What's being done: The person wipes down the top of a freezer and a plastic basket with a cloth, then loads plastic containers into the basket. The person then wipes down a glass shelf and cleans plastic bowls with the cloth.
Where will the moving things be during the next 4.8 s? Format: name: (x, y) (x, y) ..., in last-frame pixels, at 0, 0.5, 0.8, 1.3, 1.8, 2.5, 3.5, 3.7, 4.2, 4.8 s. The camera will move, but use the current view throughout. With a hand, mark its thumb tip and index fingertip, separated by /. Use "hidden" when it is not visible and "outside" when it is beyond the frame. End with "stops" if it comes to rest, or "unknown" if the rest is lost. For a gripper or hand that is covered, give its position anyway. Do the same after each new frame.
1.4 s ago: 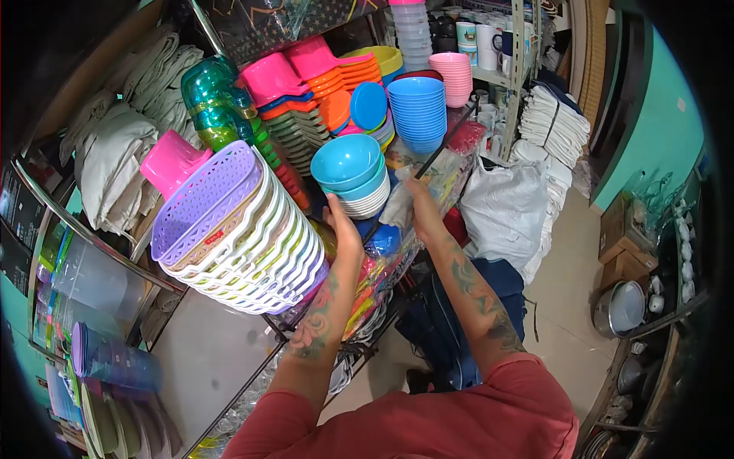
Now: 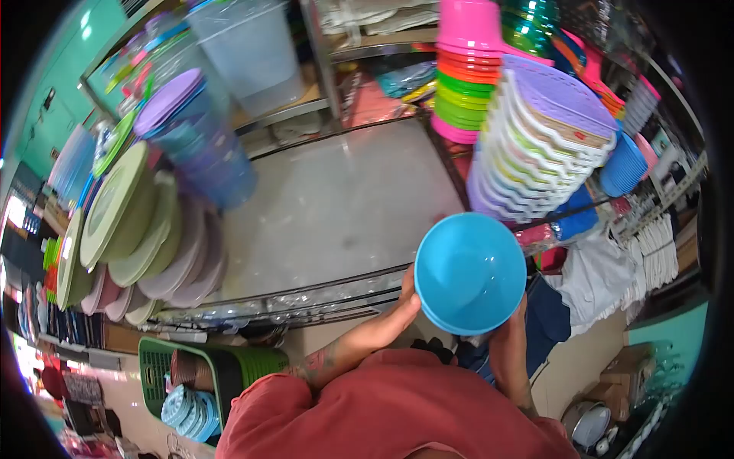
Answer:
white cleaning cloth: hidden (356, 283) (309, 264) (297, 236) (361, 258) (358, 268) (400, 438) (411, 415) (350, 430) (323, 395)
stack of blue and white bowls: (470, 273) (303, 238) (255, 228) (251, 205) stops
green lidded plastic bowl: (118, 207) (118, 207) (118, 207) (118, 207) (118, 207) (109, 210) (412, 367) (430, 391) (389, 423) (323, 426)
left hand: (415, 286)/(430, 257) (258, 260)/(291, 234) (214, 252)/(244, 225) (218, 232)/(237, 211) (195, 313)/(181, 282) (75, 253)/(82, 239) (366, 405)/(364, 381) (400, 429)/(386, 405) (360, 452)/(345, 427) (291, 446)/(285, 423)
right hand: (517, 300)/(508, 275) (363, 238)/(357, 224) (303, 219)/(307, 210) (299, 195)/(293, 197) (365, 256)/(371, 238) (360, 268)/(363, 249) (419, 448)/(407, 426) (422, 422)/(416, 405) (370, 439)/(357, 426) (337, 399)/(330, 380)

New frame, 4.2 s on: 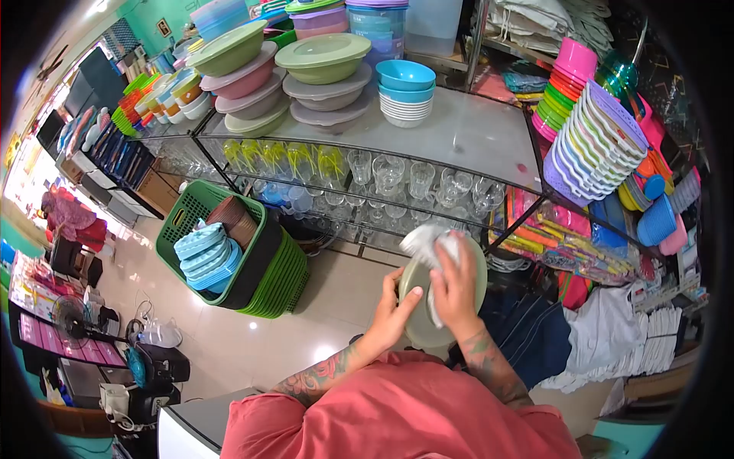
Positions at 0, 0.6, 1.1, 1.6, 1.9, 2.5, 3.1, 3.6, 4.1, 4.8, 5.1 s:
white cleaning cloth: (429, 249) (403, 230) (403, 216) (352, 221) (399, 228) (366, 226) (353, 242) (382, 233) (398, 234) (344, 254) (388, 258)
green lidded plastic bowl: (442, 289) (379, 272) (369, 266) (373, 280) (373, 265) (395, 274) (398, 282) (384, 286) (377, 264) (386, 274) (380, 290)
left hand: (418, 289)/(406, 270) (348, 266)/(347, 250) (342, 268)/(337, 246) (340, 259)/(346, 244) (331, 247)/(344, 235) (349, 250)/(362, 241) (348, 255)/(364, 251) (340, 254)/(357, 254) (320, 238)/(335, 246) (339, 249)/(358, 255) (350, 266)/(354, 280)
right hand: (438, 272)/(441, 243) (415, 236)/(421, 213) (402, 227)/(408, 217) (363, 234)/(369, 218) (387, 248)/(402, 226) (370, 257)/(374, 236) (360, 266)/(361, 243) (387, 259)/(392, 237) (389, 259)/(400, 240) (352, 270)/(358, 254) (388, 254)/(392, 248)

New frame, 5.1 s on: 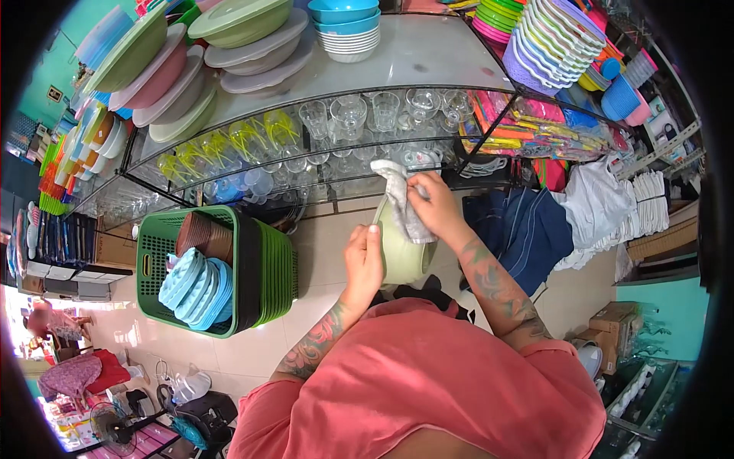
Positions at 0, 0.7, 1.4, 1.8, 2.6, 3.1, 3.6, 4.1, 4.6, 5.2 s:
white cleaning cloth: (404, 202) (427, 188) (429, 168) (493, 122) (464, 77) (393, 53) (566, 120) (598, 127) (583, 104) (551, 170)
stack of blue and white bowls: (346, 28) (346, 28) (346, 28) (346, 28) (346, 28) (356, 19) (562, 84) (604, 95) (589, 81) (589, 81)
green lidded plastic bowl: (404, 239) (370, 218) (403, 185) (458, 38) (452, 14) stops
left hand: (373, 227)/(379, 240) (309, 218)/(331, 211) (371, 159)/(380, 165) (480, 67)/(475, 29) (383, 35)/(339, 37) (339, 31)/(337, 39) (549, 103)/(536, 78) (601, 103)/(587, 87) (586, 114)/(572, 97) (225, 28)/(213, 47)
right hand: (403, 197)/(403, 189) (428, 211)/(426, 202) (443, 193)/(444, 175) (504, 134)/(502, 127) (455, 54)/(453, 54) (397, 12)/(385, 21) (590, 106)/(584, 101) (619, 116)/(608, 112) (600, 89)/(591, 88) (558, 165)/(556, 162)

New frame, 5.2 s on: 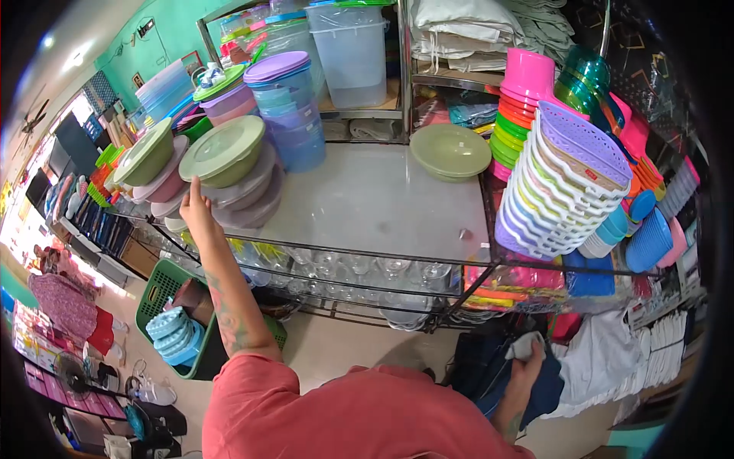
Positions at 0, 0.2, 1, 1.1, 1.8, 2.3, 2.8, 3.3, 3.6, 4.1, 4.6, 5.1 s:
white cleaning cloth: (524, 347) (474, 330) (252, 297) (252, 287) (327, 286) (301, 315) (323, 289) (288, 289) (303, 306) (277, 319) (366, 325) (270, 300)
green lidded plastic bowl: (225, 151) (228, 149) (306, 278) (319, 295) (329, 332) (334, 348) (329, 329) (332, 322) (302, 295) (319, 319) (322, 325) (325, 319)
left hand: (195, 178)/(194, 185) (192, 161)/(197, 166) (235, 282)/(265, 269) (248, 294)/(271, 279) (286, 322)/(297, 301) (295, 348)/(305, 320) (277, 323)/(295, 308) (270, 316)/(296, 303) (245, 297)/(274, 288) (263, 304)/(297, 309) (268, 305)/(298, 310) (271, 308)/(294, 310)
right hand: (534, 342)/(537, 336) (477, 328)/(489, 316) (249, 329)/(242, 308) (256, 323)/(251, 301) (318, 312)/(327, 286) (295, 309)/(305, 302) (309, 310)/(318, 291) (283, 320)/(282, 293) (310, 344)/(299, 321) (279, 357)/(269, 334) (353, 315)/(361, 308) (272, 330)/(271, 315)

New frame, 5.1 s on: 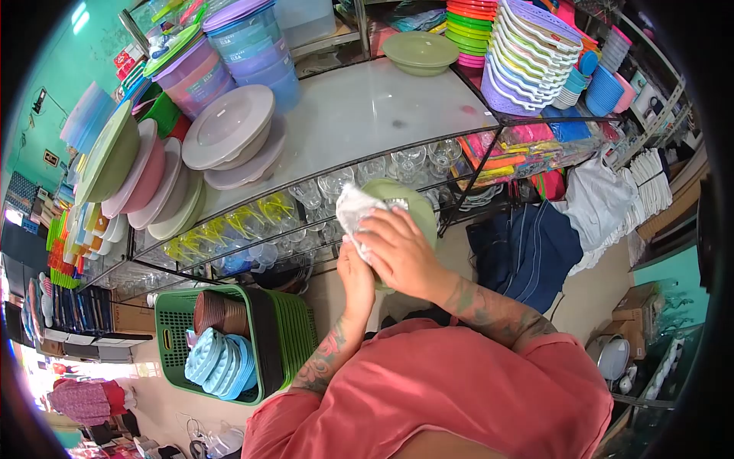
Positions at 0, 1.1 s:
white cleaning cloth: (358, 215) (412, 212)
green lidded plastic bowl: (396, 227) (389, 248)
right hand: (376, 248)/(368, 231) (410, 217)/(404, 199)

